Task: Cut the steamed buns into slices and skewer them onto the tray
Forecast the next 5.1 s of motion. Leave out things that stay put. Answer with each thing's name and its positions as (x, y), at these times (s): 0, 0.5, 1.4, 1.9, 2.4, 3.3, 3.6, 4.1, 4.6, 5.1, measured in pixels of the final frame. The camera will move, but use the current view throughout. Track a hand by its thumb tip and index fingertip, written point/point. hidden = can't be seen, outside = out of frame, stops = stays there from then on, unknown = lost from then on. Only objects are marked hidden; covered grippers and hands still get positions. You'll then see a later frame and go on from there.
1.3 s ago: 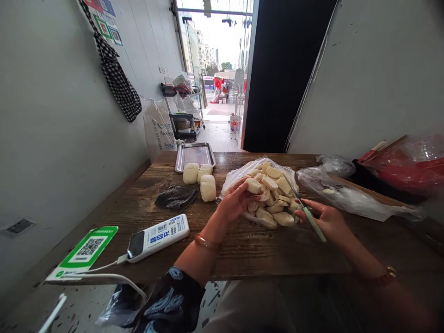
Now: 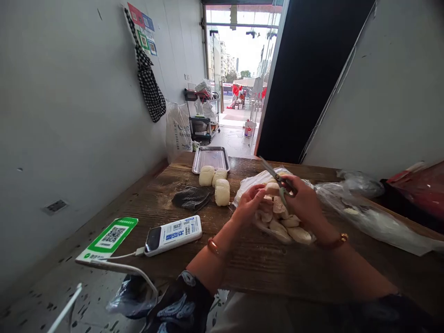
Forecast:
green-handled scissors: (279, 181) (320, 185) (336, 228) (339, 215) (298, 195) (303, 212) (304, 212) (303, 213) (303, 214) (310, 216)
white steamed bun: (222, 192) (223, 183) (223, 185) (245, 171) (265, 191) (274, 197) (275, 197) (276, 197) (275, 199) (279, 200)
left hand: (265, 189)/(265, 188) (231, 176)/(226, 174) (230, 181)/(219, 176) (253, 178)/(241, 165) (264, 181)/(263, 180) (283, 200)/(273, 190) (284, 199)/(274, 192) (284, 198)/(274, 190) (283, 197)/(275, 191) (283, 196)/(279, 194)
right hand: (281, 188)/(279, 178) (311, 190)/(315, 181) (330, 227)/(334, 220) (331, 215)/(335, 207) (298, 206)/(292, 188) (301, 230)/(293, 196) (302, 231)/(293, 197) (302, 231)/(292, 199) (304, 222)/(294, 206) (309, 230)/(298, 205)

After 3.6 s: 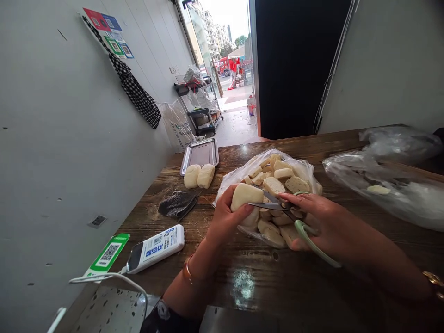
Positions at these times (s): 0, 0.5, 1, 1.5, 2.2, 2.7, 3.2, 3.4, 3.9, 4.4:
green-handled scissors: (291, 214) (291, 214) (292, 216) (300, 218) (296, 222) (299, 226) (290, 220) (293, 218) (306, 213) (310, 227)
white steamed bun: (247, 202) (248, 202) (247, 204) (247, 207) (238, 217) (241, 217) (239, 217) (237, 220) (223, 216) (225, 221)
left hand: (253, 206)/(249, 192) (253, 204)/(249, 190) (252, 204)/(251, 191) (250, 204)/(256, 194) (252, 206)/(259, 200) (255, 207)/(261, 200) (256, 208)/(259, 204) (254, 207)/(257, 201) (225, 189)/(245, 187) (237, 206)/(249, 191)
right hand: (290, 240)/(277, 194) (290, 239)/(276, 197) (292, 227)/(280, 204) (299, 239)/(286, 204) (288, 236)/(282, 207) (290, 245)/(284, 206) (280, 234)/(278, 209) (279, 224)/(279, 207) (292, 230)/(296, 199) (300, 251)/(295, 205)

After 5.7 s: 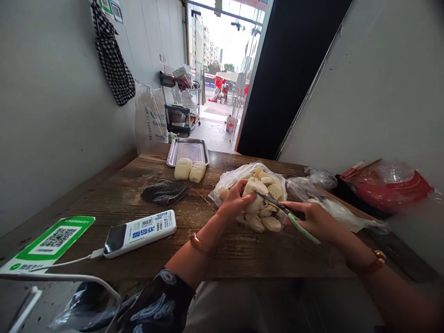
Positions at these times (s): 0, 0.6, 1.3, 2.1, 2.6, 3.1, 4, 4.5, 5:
green-handled scissors: (287, 213) (287, 213) (284, 211) (283, 212) (280, 207) (288, 209) (285, 212) stops
left hand: (258, 194)/(254, 187) (260, 193)/(262, 189) (263, 195)/(261, 190) (263, 197)/(262, 193) (259, 193)/(257, 191) (245, 179)/(251, 181) (259, 194)/(255, 179) stops
right hand: (283, 221)/(277, 204) (282, 225)/(277, 200) (278, 220)/(272, 201) (275, 223)/(268, 199) (273, 212)/(268, 204) (281, 217)/(278, 197) (279, 230)/(272, 199) stops

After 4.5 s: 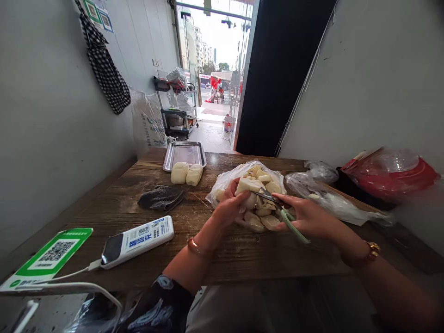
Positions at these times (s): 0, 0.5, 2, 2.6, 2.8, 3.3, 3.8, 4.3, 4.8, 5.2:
green-handled scissors: (281, 209) (282, 210) (282, 212) (279, 212) (282, 212) (276, 211) (271, 202) (284, 206) (289, 213) (287, 212)
left hand: (251, 192)/(248, 181) (252, 194)/(248, 180) (252, 192)/(254, 188) (255, 194)/(255, 192) (254, 193)/(255, 190) (256, 195)/(256, 191) (246, 186)/(249, 186) (241, 182)/(246, 181) (251, 194)/(252, 186) (249, 194)/(252, 182)
right hand: (275, 227)/(271, 194) (277, 229)/(270, 197) (275, 228)/(267, 201) (271, 219)/(267, 204) (274, 220)/(270, 204) (268, 224)/(262, 200) (261, 210)/(260, 207) (276, 217)/(272, 197) (284, 231)/(275, 197) (282, 233)/(273, 196)

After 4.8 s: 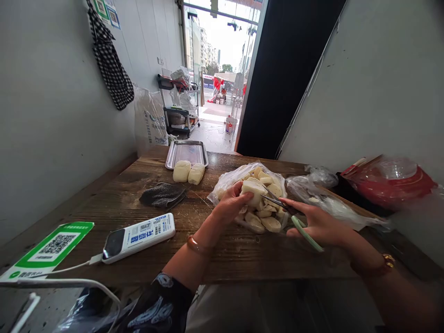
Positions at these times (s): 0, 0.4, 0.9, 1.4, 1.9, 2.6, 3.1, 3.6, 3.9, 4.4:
green-handled scissors: (290, 215) (289, 213) (288, 215) (290, 216) (289, 216) (286, 217) (286, 216) (285, 218) (280, 215) (270, 204)
left hand: (254, 194)/(254, 186) (253, 194)/(254, 183) (256, 197)/(257, 189) (253, 195)/(257, 188) (255, 195)/(259, 188) (263, 202)/(261, 197) (261, 201)/(262, 195) (255, 192)/(259, 192) (260, 197)/(259, 195) (249, 188)/(251, 189)
right hand: (285, 232)/(276, 198) (284, 234)/(275, 198) (284, 235)/(273, 200) (283, 224)/(278, 209) (283, 229)/(275, 205) (281, 234)/(269, 204) (279, 224)/(274, 210) (279, 232)/(271, 206) (271, 229)/(267, 203) (261, 210)/(259, 206)

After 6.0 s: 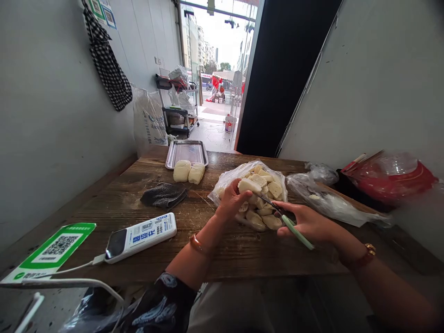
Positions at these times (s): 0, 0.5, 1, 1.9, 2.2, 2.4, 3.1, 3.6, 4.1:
green-handled scissors: (282, 215) (284, 211) (282, 213) (286, 218) (284, 216) (283, 215) (282, 215) (275, 211) (271, 197)
white steamed bun: (248, 188) (250, 187) (254, 189) (254, 190) (258, 194) (258, 196) (256, 195) (253, 194) (246, 187)
left hand: (252, 192)/(248, 186) (250, 186)/(254, 184) (256, 192)/(254, 188) (253, 187)/(256, 189) (259, 193)/(259, 194) (260, 193)/(258, 198) (257, 191)/(256, 190) (256, 193)/(254, 191) (245, 183)/(243, 182)
right hand: (276, 232)/(267, 203) (277, 220)/(273, 203) (275, 230)/(269, 201) (277, 230)/(272, 207) (274, 228)/(269, 202) (275, 226)/(270, 204) (276, 228)/(268, 207) (268, 219)/(264, 201) (263, 204)/(266, 206)

